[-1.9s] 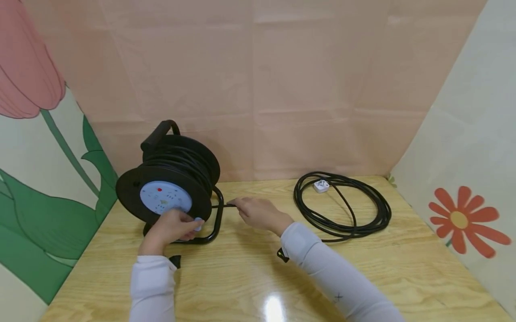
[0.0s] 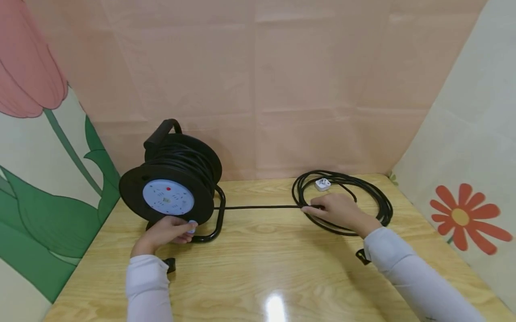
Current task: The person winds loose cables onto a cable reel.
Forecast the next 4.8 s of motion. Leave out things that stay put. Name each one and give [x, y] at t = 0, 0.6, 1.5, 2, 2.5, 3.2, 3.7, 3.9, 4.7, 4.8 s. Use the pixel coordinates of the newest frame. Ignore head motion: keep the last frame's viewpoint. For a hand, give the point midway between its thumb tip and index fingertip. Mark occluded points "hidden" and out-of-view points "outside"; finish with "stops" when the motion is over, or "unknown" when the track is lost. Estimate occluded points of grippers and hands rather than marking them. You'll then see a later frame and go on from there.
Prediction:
black cable with white plug: [305, 208] [306, 200] [308, 199] [308, 198] [306, 199] [307, 199] [304, 195] [304, 200] [302, 192] [302, 192]
left hand: [209, 229] [203, 230] [190, 231] [181, 229] [169, 226] [157, 217] [150, 211] [145, 207] [139, 198] [139, 197]
right hand: [322, 214] [355, 200] [361, 203] [352, 198] [340, 187] [326, 189] [319, 199] [315, 205] [304, 207] [303, 207]

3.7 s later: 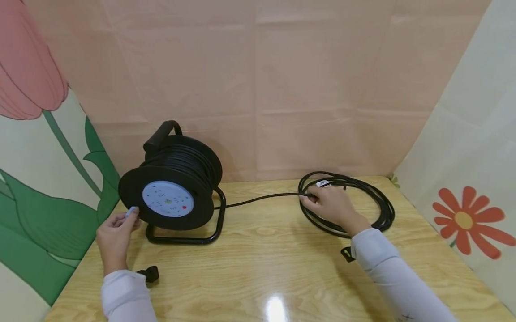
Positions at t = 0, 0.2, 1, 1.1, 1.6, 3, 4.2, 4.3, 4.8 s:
black cable with white plug: [305, 197] [305, 202] [303, 194] [303, 194] [305, 189] [307, 203] [308, 208] stops
left hand: [150, 213] [144, 209] [139, 200] [138, 198] [137, 186] [164, 173] [202, 182] [205, 183] [219, 194]
right hand: [320, 201] [316, 207] [305, 210] [304, 209] [293, 208] [273, 204] [262, 203] stops

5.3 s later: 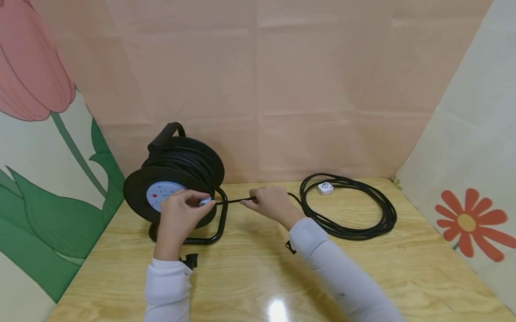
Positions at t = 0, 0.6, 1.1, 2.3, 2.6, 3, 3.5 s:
black cable with white plug: [308, 208] [308, 187] [304, 206] [309, 210] [310, 208] [308, 202] hidden
right hand: [264, 203] [285, 205] [305, 212] [364, 222] [386, 219] [386, 205] unknown

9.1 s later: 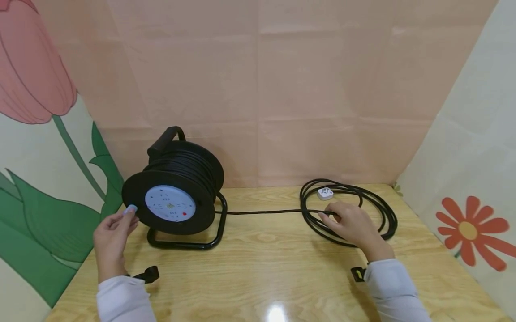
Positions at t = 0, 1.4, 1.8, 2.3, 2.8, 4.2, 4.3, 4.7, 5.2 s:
black cable with white plug: [307, 210] [306, 211] [306, 211] [305, 203] [304, 203] [309, 189] [309, 189] [311, 192] [308, 195]
left hand: [145, 209] [140, 192] [141, 189] [143, 185] [149, 181] [183, 180] [187, 181] [202, 186] [213, 191]
right hand: [336, 217] [327, 222] [322, 219] [315, 207] [310, 207] [293, 203] [291, 203] [284, 203] [278, 201]

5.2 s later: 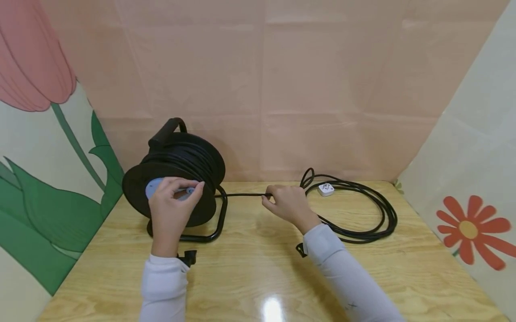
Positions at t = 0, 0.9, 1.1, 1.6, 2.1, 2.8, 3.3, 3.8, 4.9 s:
black cable with white plug: [310, 191] [310, 209] [310, 210] [310, 211] [311, 211] [311, 212] [310, 212] [311, 213] [306, 202]
left hand: [214, 185] [216, 193] [220, 199] [224, 208] [224, 219] [220, 227] [215, 232] [210, 234] [209, 234]
right hand: [279, 197] [274, 199] [275, 203] [269, 201] [256, 205] [250, 204] [245, 208] [253, 218] [307, 218]

